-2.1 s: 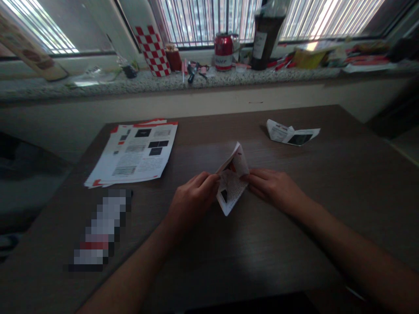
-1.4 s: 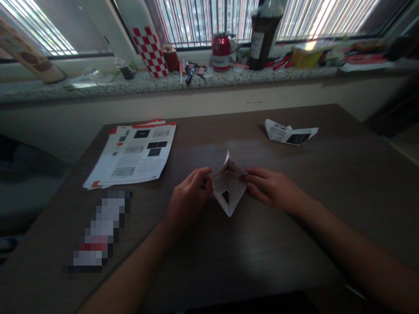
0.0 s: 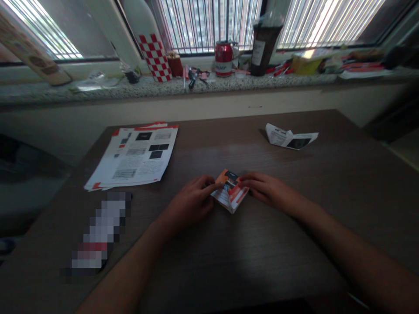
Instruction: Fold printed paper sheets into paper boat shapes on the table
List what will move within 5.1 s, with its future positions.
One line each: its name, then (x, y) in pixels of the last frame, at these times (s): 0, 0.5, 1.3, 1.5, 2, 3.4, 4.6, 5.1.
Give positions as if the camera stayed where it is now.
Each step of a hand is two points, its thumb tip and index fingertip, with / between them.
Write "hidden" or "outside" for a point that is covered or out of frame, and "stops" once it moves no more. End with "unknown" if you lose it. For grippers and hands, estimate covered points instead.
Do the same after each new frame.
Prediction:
left hand: (210, 198)/(225, 187) (219, 200)/(227, 190) (220, 201)/(227, 196) (218, 202)/(225, 200) (216, 203)/(223, 201) (218, 204)/(224, 197) (217, 195)/(222, 191) (214, 189)/(218, 182)
right hand: (251, 191)/(237, 188) (242, 196)/(236, 192) (240, 207)/(227, 202) (240, 207)/(225, 205) (240, 207)/(227, 205) (241, 207)/(230, 205) (242, 205)/(232, 192) (249, 187)/(242, 181)

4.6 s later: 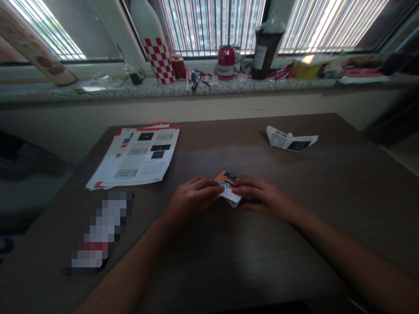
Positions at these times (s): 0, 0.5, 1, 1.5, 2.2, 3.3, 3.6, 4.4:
folded orange and white printed paper: (229, 188) (234, 187) (235, 194) (234, 197) (232, 200) stops
left hand: (218, 195)/(223, 191) (216, 189)/(220, 183) (217, 190)/(222, 187) (216, 193)/(225, 189) (226, 193)/(224, 189) (220, 189)/(223, 187) stops
right hand: (243, 205)/(233, 192) (250, 188)/(244, 182) (245, 185)/(242, 179) (241, 188)/(239, 184) (236, 194)/(234, 186) (237, 194)/(225, 185) stops

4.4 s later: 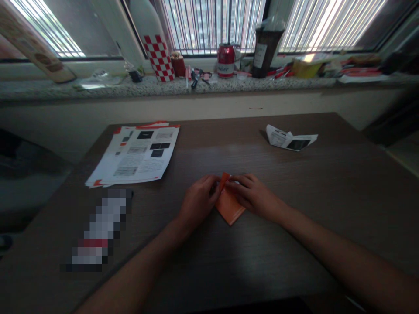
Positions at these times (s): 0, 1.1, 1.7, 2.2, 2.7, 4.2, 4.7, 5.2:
folded orange and white printed paper: (229, 200) (230, 197) (231, 195) (231, 188) (233, 189) (228, 189) (233, 188) (234, 188)
left hand: (220, 187)/(223, 185) (224, 198)/(231, 188) (223, 201)/(230, 188) (227, 200)/(226, 182) (229, 200)/(232, 182) (228, 197)/(223, 177) (233, 211)/(242, 191) (228, 213)/(238, 195)
right hand: (237, 196)/(224, 186) (239, 194)/(230, 179) (240, 191)/(233, 184) (241, 193)/(235, 176) (235, 188)/(230, 172) stops

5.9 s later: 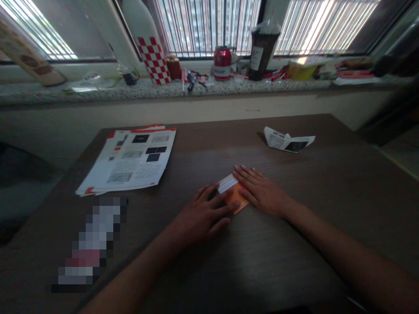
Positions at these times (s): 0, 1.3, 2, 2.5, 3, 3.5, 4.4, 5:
folded orange and white printed paper: (233, 193) (228, 184) (228, 181) (226, 185) (227, 186) (228, 188) stops
left hand: (228, 222)/(240, 207) (230, 226)/(239, 203) (230, 219)/(239, 196) (220, 199)/(230, 185) (219, 199)/(224, 181) (220, 202)/(225, 183) (226, 204)/(227, 182) (226, 203)/(227, 182)
right hand: (241, 191)/(233, 172) (239, 195)/(237, 168) (241, 194)/(236, 169) (241, 194)/(234, 176) (237, 192)/(231, 170) (236, 190)/(230, 174) (232, 193)/(225, 175) (229, 194)/(228, 172)

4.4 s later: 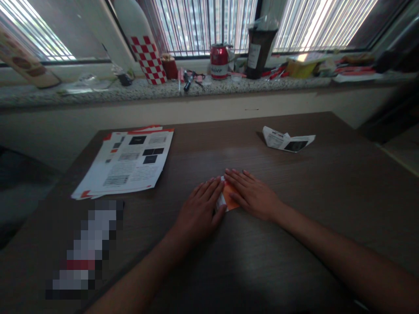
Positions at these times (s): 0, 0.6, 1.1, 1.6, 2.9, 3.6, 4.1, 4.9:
folded orange and white printed paper: (228, 194) (227, 192) (224, 183) (225, 188) (228, 189) (230, 193) stops
left hand: (225, 206)/(225, 183) (224, 205)/(225, 184) (222, 201)/(218, 185) (219, 208)/(225, 196) (222, 203)/(225, 196) (215, 195)/(216, 196) (215, 189)/(214, 193) (216, 183)/(212, 183)
right hand: (230, 195)/(223, 177) (228, 196)/(226, 173) (233, 195)/(226, 175) (236, 204)/(227, 190) (237, 197)/(233, 196) (237, 192)/(236, 195) (235, 182)/(237, 186) (229, 180)/(229, 173)

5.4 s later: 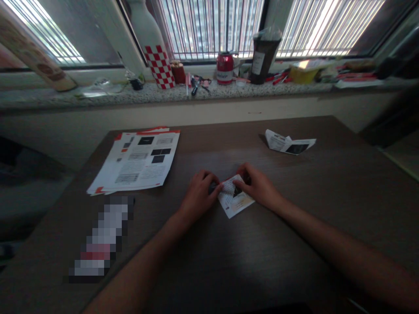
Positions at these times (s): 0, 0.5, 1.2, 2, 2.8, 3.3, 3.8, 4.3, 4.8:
folded orange and white printed paper: (234, 195) (235, 204) (235, 211) (236, 208) (235, 207) (235, 204) (236, 207) stops
left hand: (221, 185)/(219, 184) (224, 193)/(224, 190) (224, 196)/(223, 194) (223, 194)/(223, 190) (220, 190)/(219, 187) (218, 188)/(219, 195) (222, 193)/(222, 187) (223, 193)/(223, 190) (222, 193)/(225, 191)
right hand: (235, 181)/(238, 176) (240, 190)/(240, 187) (240, 192)/(239, 195) (243, 190)/(242, 192) (244, 188)/(243, 190) (245, 188)/(244, 190) (243, 189)/(243, 191) (241, 190)/(241, 192) (239, 189)/(239, 188)

